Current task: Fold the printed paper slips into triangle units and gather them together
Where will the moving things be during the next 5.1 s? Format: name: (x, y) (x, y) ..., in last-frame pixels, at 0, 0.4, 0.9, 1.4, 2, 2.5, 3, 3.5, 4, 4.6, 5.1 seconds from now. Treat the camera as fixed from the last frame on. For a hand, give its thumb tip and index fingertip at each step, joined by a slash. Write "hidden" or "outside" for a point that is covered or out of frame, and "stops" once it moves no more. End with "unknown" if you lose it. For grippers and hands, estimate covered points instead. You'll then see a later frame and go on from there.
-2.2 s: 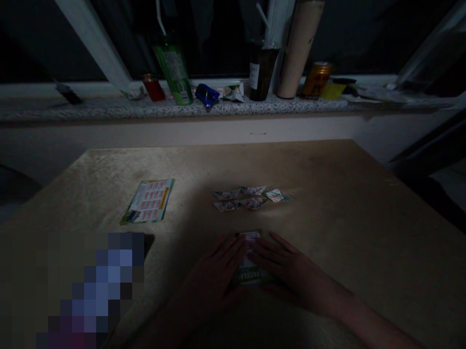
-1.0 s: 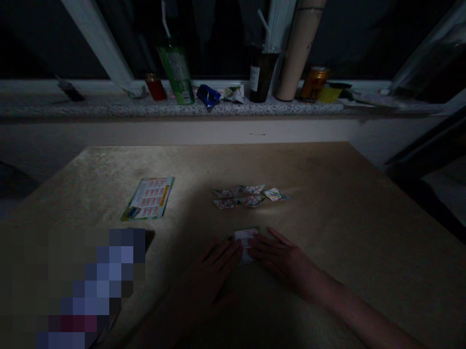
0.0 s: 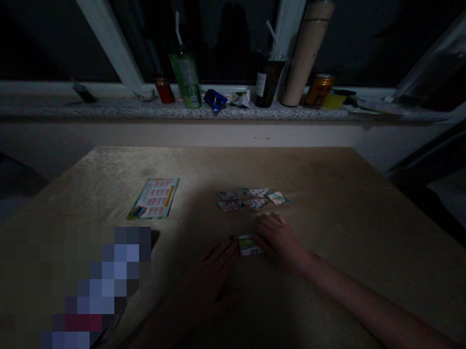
left hand: (238, 295)/(243, 253) (238, 295)/(246, 252) (242, 290)/(245, 245) (245, 294)/(245, 250) (247, 292)/(246, 250) (245, 290)/(246, 249) (249, 293)/(247, 248) (249, 293)/(247, 248) (252, 296)/(248, 249) (252, 297)/(248, 249) (243, 291)/(244, 252)
right hand: (252, 237)/(258, 240) (253, 234)/(255, 233) (253, 231)/(256, 231) (251, 233)/(256, 232) (251, 232)/(256, 232) (251, 232)/(256, 232) (251, 232)/(256, 232) (255, 240)/(251, 226) (265, 290)/(252, 247) (256, 292)/(247, 250) (257, 295)/(246, 251)

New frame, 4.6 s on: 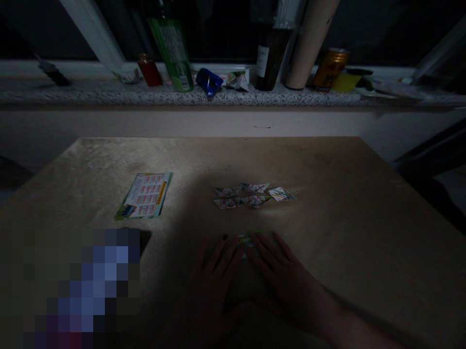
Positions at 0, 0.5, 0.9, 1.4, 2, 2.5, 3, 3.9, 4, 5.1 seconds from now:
left hand: (251, 303)/(247, 251) (241, 296)/(242, 255) (235, 306)/(246, 257) (218, 303)/(247, 263) (209, 310)/(246, 264) (210, 306)/(245, 264) (215, 315)/(246, 261) outside/(245, 264) (261, 341)/(245, 261) (262, 316)/(252, 261)

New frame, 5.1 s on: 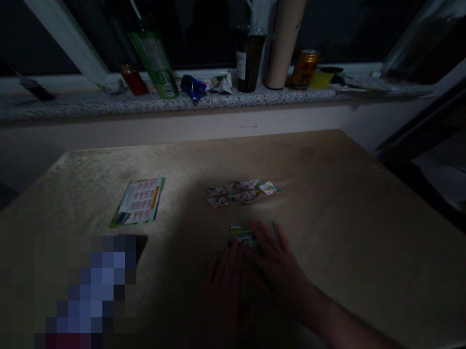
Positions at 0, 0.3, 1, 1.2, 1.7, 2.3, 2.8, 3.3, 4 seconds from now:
left hand: (259, 303)/(246, 252) (258, 298)/(245, 252) (258, 298)/(247, 250) (254, 299)/(242, 250) (245, 316)/(238, 256) (242, 266)/(237, 234) (238, 249)/(240, 228) (233, 248)/(236, 232) (230, 247)/(236, 233)
right hand: (249, 271)/(238, 244) (257, 267)/(246, 246) (263, 264)/(257, 246) (265, 261)/(258, 246) (265, 262)/(258, 247) (264, 262)/(257, 247) (254, 245)/(247, 241) (249, 245)/(234, 229) (262, 250)/(247, 246)

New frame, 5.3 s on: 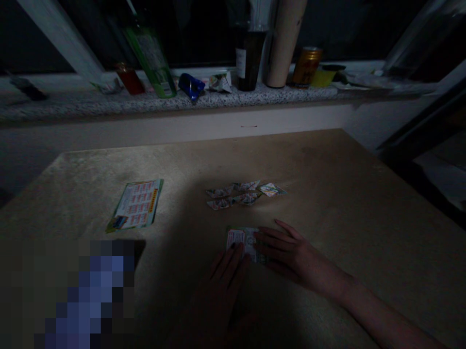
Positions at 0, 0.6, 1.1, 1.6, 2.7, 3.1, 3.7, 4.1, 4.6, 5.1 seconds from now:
right hand: (269, 262)/(252, 249) (267, 263)/(257, 257) (253, 235)/(259, 238) (248, 233)/(256, 235) (252, 232)/(252, 233) (253, 231)/(252, 233) (259, 276)/(253, 252) (267, 269)/(257, 248) (268, 263)/(256, 245) (271, 258)/(263, 242)

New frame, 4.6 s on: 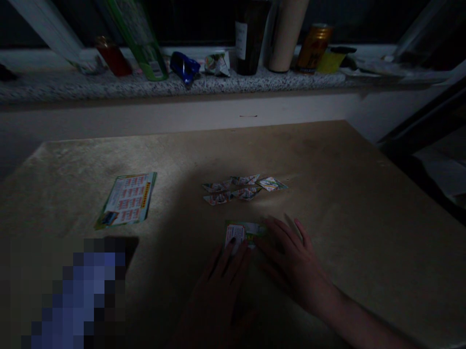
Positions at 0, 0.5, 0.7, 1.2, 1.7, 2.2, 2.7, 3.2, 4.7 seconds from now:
green and white printed paper slip: (243, 235) (245, 235) (245, 235) (244, 235) (244, 236) (243, 236) (244, 237) (244, 237) (252, 237)
left hand: (254, 305)/(252, 253) (255, 307)/(252, 253) (253, 307)/(253, 254) (254, 308)/(253, 254) (257, 309)/(254, 255) (257, 309)/(253, 255) (254, 311)/(252, 258) (249, 300)/(252, 255) (233, 239)/(233, 223)
right hand: (267, 261)/(255, 242) (270, 255)/(262, 239) (271, 254)/(263, 239) (272, 252)/(263, 235) (266, 263)/(256, 245) (267, 266)/(250, 249) (265, 266)/(250, 250) (265, 267)/(252, 251) (263, 235)/(264, 235)

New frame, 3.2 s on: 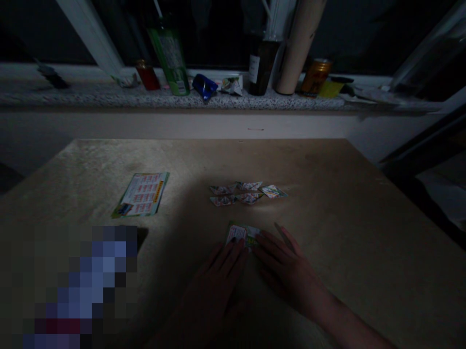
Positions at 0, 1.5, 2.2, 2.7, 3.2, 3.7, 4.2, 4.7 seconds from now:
green and white printed paper slip: (244, 237) (252, 236) (254, 239) (254, 239) (254, 239) (246, 247) stops
left hand: (245, 297)/(251, 253) (235, 235)/(235, 221) (254, 277)/(259, 238) (260, 286)/(259, 240) (258, 285)/(256, 236) (251, 280)/(248, 231) (245, 266)/(249, 229) (240, 257)/(249, 230)
right hand: (262, 266)/(250, 250) (261, 234)/(263, 235) (264, 230)/(270, 241) (263, 233)/(268, 240) (264, 246)/(258, 238) (259, 263)/(242, 242) (259, 269)/(241, 246) (258, 272)/(242, 245)

